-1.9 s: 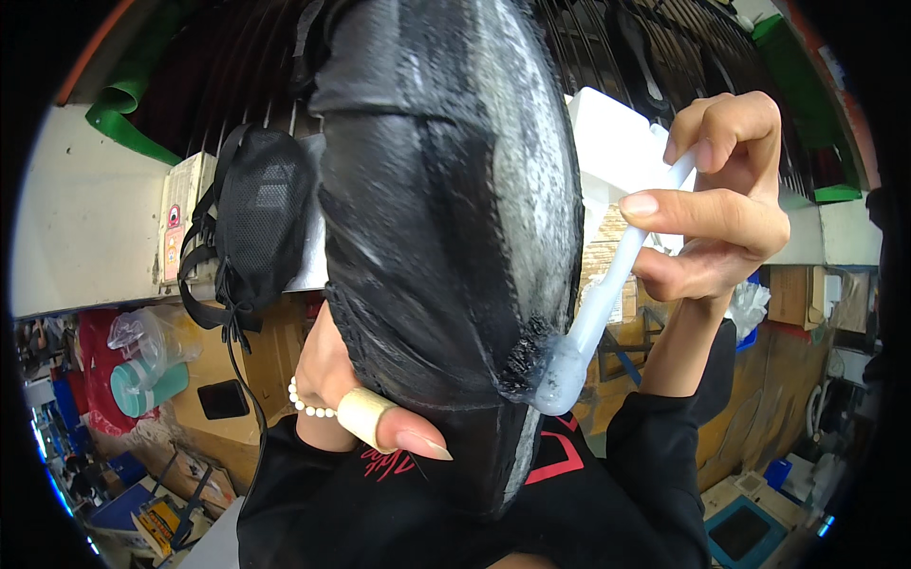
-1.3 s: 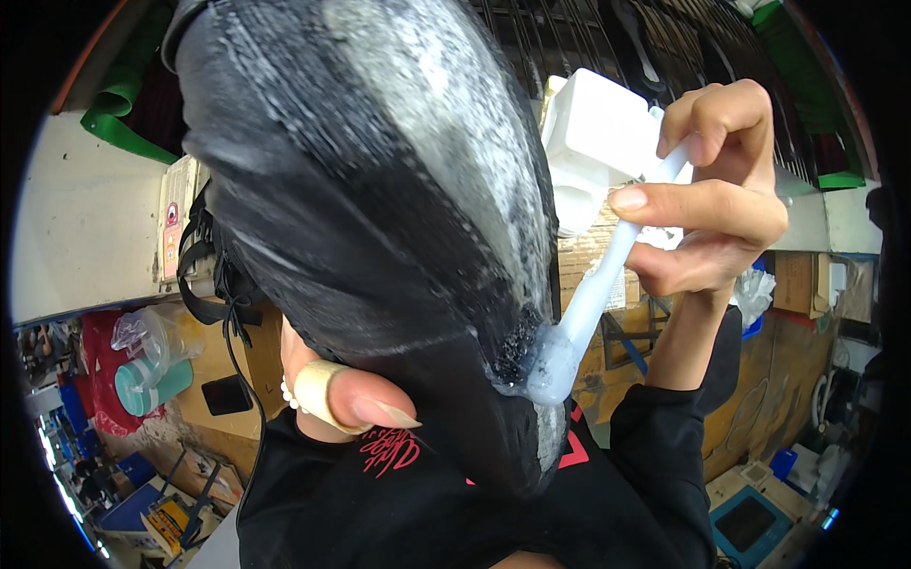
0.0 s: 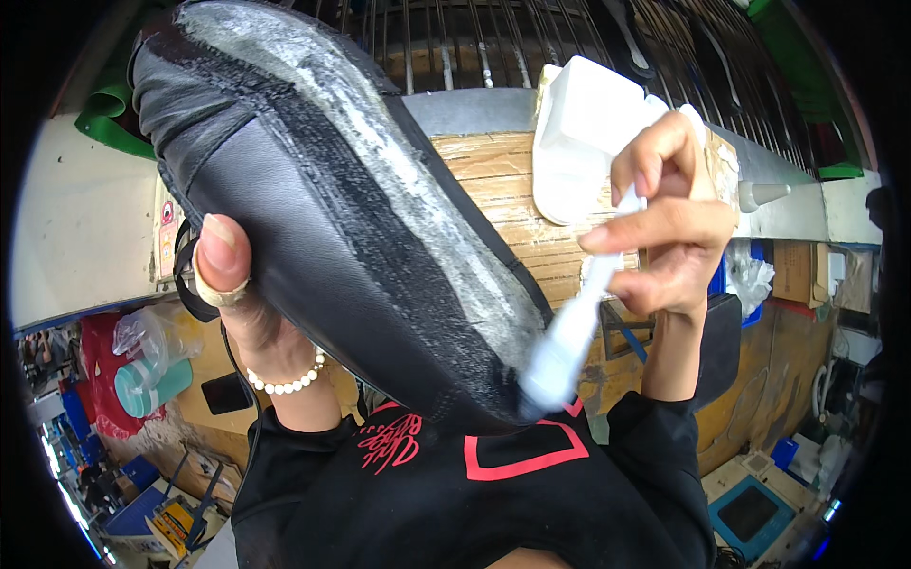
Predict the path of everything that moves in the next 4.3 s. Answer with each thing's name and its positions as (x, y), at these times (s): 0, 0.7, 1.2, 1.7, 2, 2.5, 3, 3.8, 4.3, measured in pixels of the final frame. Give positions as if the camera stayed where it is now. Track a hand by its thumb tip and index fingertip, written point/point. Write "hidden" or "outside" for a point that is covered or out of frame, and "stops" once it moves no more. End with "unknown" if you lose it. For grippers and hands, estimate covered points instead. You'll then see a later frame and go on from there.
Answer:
black leather shoe with grey underside: (349, 220) (383, 254) (380, 292) (408, 335) (425, 344) (468, 360) (472, 359) (472, 361) (270, 177)
white glue brush: (587, 299) (548, 270) (455, 253) (443, 279) (443, 284) (460, 286) (450, 284) (521, 291) (643, 207)
left hand: (170, 238)/(255, 138) (253, 173)/(331, 138) (317, 177)/(402, 173) (398, 222)/(470, 227) (419, 244)/(504, 267) (467, 262)/(558, 326) (482, 261)/(583, 339) (396, 243)/(570, 314) (98, 362)/(124, 134)
right hand: (579, 296)/(586, 236) (553, 275)/(543, 200) (458, 254)/(431, 191) (442, 261)/(400, 208) (444, 266)/(404, 216) (473, 264)/(445, 222) (483, 260)/(461, 220) (536, 271)/(511, 234) (624, 213)/(635, 204)

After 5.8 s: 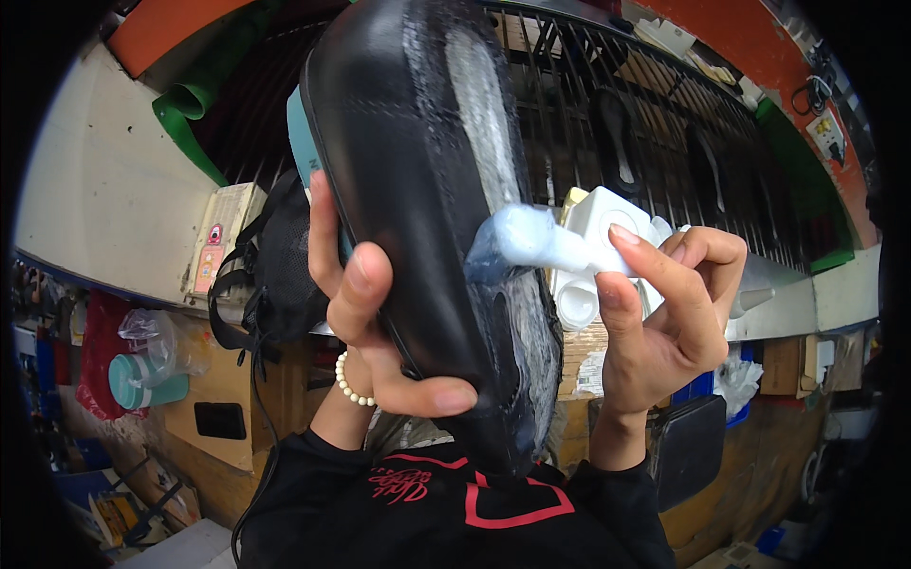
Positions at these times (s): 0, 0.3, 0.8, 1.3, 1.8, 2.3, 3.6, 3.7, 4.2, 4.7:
black leather shoe with grey underside: (427, 228) (457, 231) (474, 260) (462, 283) (465, 297) (452, 283) (476, 313) (478, 318) (470, 334) (476, 326)
white glue brush: (567, 250) (618, 199) (616, 277) (596, 351) (571, 274) (559, 320) (596, 355) (595, 354) (560, 338) (574, 339)
left hand: (493, 306)/(452, 369) (489, 303)/(518, 447) (492, 329)/(447, 352) (481, 275)/(395, 251) (471, 256)/(375, 209) (466, 250)/(374, 205) (478, 258)/(412, 160) (483, 272)/(408, 160) (491, 320)/(469, 225) (478, 292)/(441, 201)
right hand: (565, 284)/(618, 232) (622, 234)/(656, 194) (602, 288)/(631, 227) (566, 350)/(604, 296) (556, 302)/(579, 254) (561, 340)/(582, 286) (573, 363)/(597, 310) (568, 362)/(594, 311) (535, 348)/(553, 289) (544, 348)/(569, 289)

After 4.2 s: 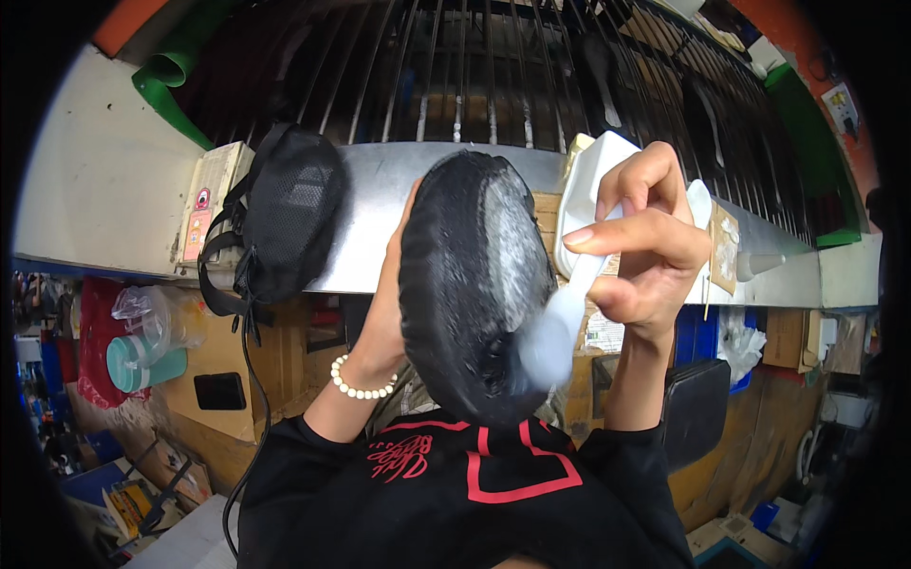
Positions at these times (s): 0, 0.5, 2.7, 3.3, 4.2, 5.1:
black leather shoe with grey underside: (474, 282) (482, 273) (391, 226) (412, 66) (400, 53) (400, 53)
white glue brush: (578, 284) (593, 285) (746, 184) (756, 277) (762, 313) (627, 271)
black leather shoe with white numbered underside: (599, 80) (599, 80) (599, 80) (599, 80) (612, 52) (375, 167)
left hand: (497, 265)/(471, 163) (482, 236)/(438, 137) (273, 227)/(359, 158) (392, 73)/(417, 61) (595, 128)/(570, 122) (308, 160)/(408, 123)
right hand: (548, 296)/(570, 227) (558, 296)/(588, 227) (723, 198)/(716, 181) (753, 280)/(748, 265) (763, 322)/(754, 297) (640, 285)/(650, 276)

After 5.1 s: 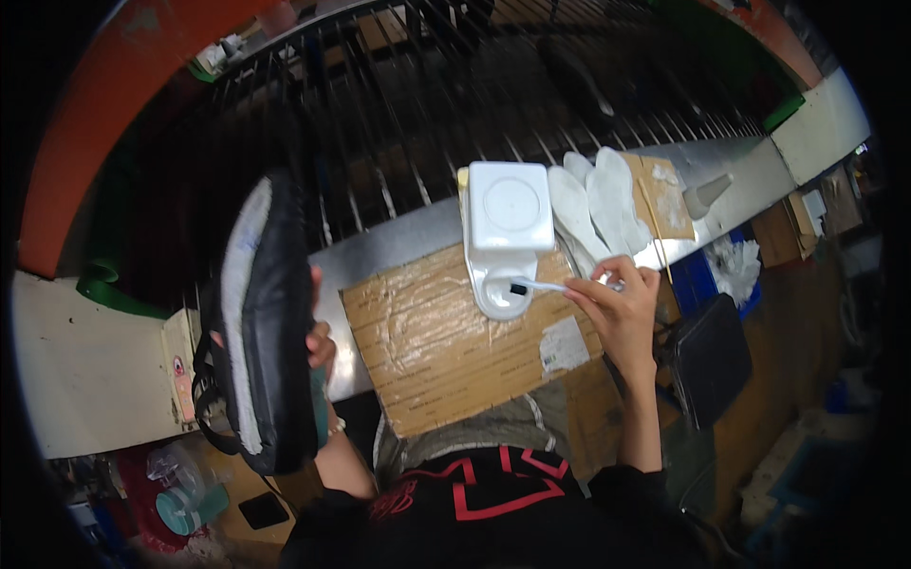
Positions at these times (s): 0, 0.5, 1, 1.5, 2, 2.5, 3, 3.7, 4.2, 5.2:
white glue brush: (555, 287) (544, 292) (545, 288) (568, 278) (430, 363) (399, 308) (382, 235) (403, 193) (438, 348) (452, 331)
black leather shoe with white numbered underside: (268, 324) (252, 392) (248, 451) (288, 373) (314, 338) (341, 333) (359, 335) (374, 342) (353, 341) (357, 357)
left hand: (224, 333)/(286, 260) (259, 387)/(281, 299) (195, 401)/(212, 361) (207, 432)/(212, 317) (372, 479)/(354, 335) (425, 494)/(372, 336) (439, 501)/(393, 364) (429, 507)/(402, 398) (426, 518)/(386, 374) (432, 516)/(357, 338)
right hand: (574, 294)/(580, 281) (555, 302)/(563, 293) (556, 299)/(563, 290) (582, 277)/(583, 274) (426, 382)/(430, 323) (414, 329)/(426, 267) (420, 274)/(431, 218) (426, 243)/(437, 185) (430, 376)/(432, 285) (450, 343)/(446, 259)

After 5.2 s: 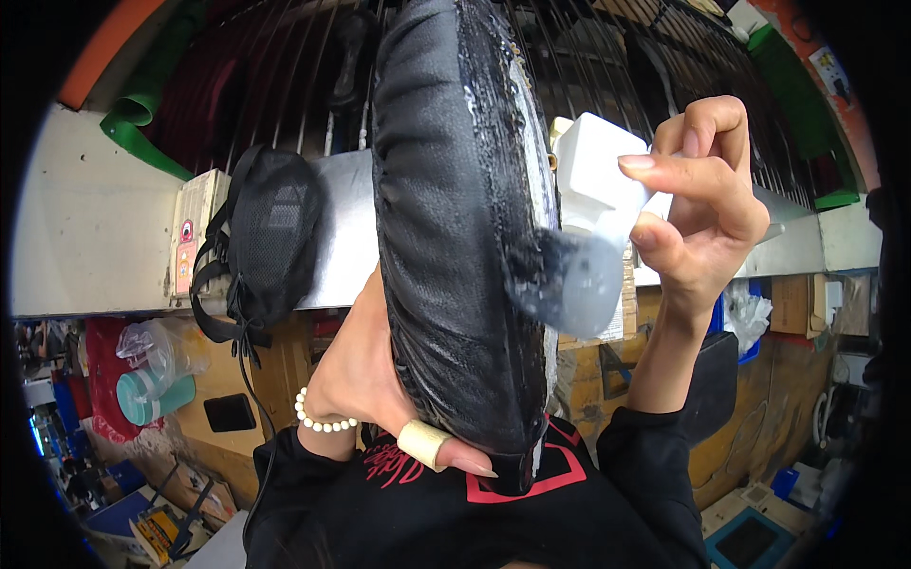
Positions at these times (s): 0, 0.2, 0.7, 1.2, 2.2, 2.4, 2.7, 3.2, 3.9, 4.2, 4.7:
white glue brush: (612, 235) (612, 267) (602, 231) (589, 305) (607, 255) (616, 272) (624, 299) (508, 246) (572, 317) (566, 314) (495, 301)
black leather shoe with white numbered underside: (463, 242) (462, 246) (465, 254) (444, 256) (309, 317) (326, 271) (386, 261) (388, 262) (385, 278) (400, 295) (419, 340)
left hand: (474, 455)/(474, 219) (470, 461)/(465, 221) (464, 465)/(491, 245) (437, 443)/(464, 242) (194, 250)/(278, 131) (208, 248)/(281, 158) (255, 247)/(308, 181) (289, 309)/(377, 195) (222, 261)/(308, 191) (237, 229)/(318, 186) (359, 256)/(449, 239)
right hand: (611, 245)/(626, 165) (606, 275)/(620, 187) (602, 242)/(613, 178) (594, 295)/(608, 229) (621, 267)/(634, 256) (631, 271)/(639, 280) (620, 306)/(615, 276) (525, 271)/(541, 214) (564, 354)/(555, 268) (542, 329)/(546, 264) (495, 343)/(474, 259)

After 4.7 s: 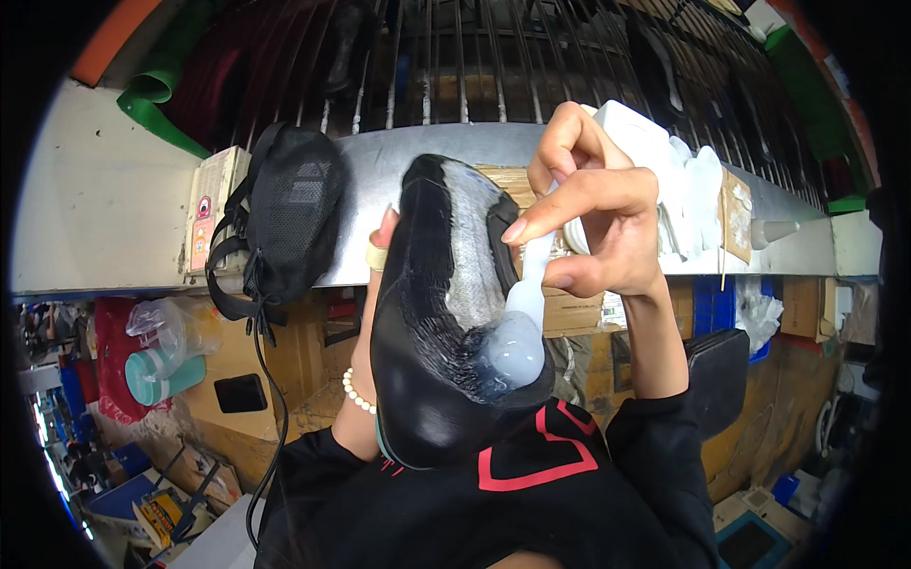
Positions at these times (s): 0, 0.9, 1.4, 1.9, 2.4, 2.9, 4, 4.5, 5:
white glue brush: (532, 270) (510, 277) (504, 276) (510, 294) (535, 283) (632, 244) (609, 181) (679, 93) (697, 132)
black leather shoe with white numbered underside: (448, 313) (450, 334) (480, 346) (516, 356) (512, 350) (303, 136) (442, 149) (471, 147) (493, 169)
left hand: (391, 225)/(481, 213) (534, 366)/(538, 257) (574, 403)/(616, 293) (563, 464)/(639, 333) (506, 432)/(589, 282) (155, 350)/(168, 158) (449, 230)/(347, 148) (499, 246)/(507, 351) (505, 269)/(513, 400)
right hand: (531, 313)/(511, 228) (503, 279)/(495, 221) (507, 284)/(491, 232) (516, 295)/(496, 242) (542, 274)/(529, 233) (637, 252)/(653, 245) (591, 220)/(651, 155) (681, 126)/(720, 83) (686, 146)/(715, 72)

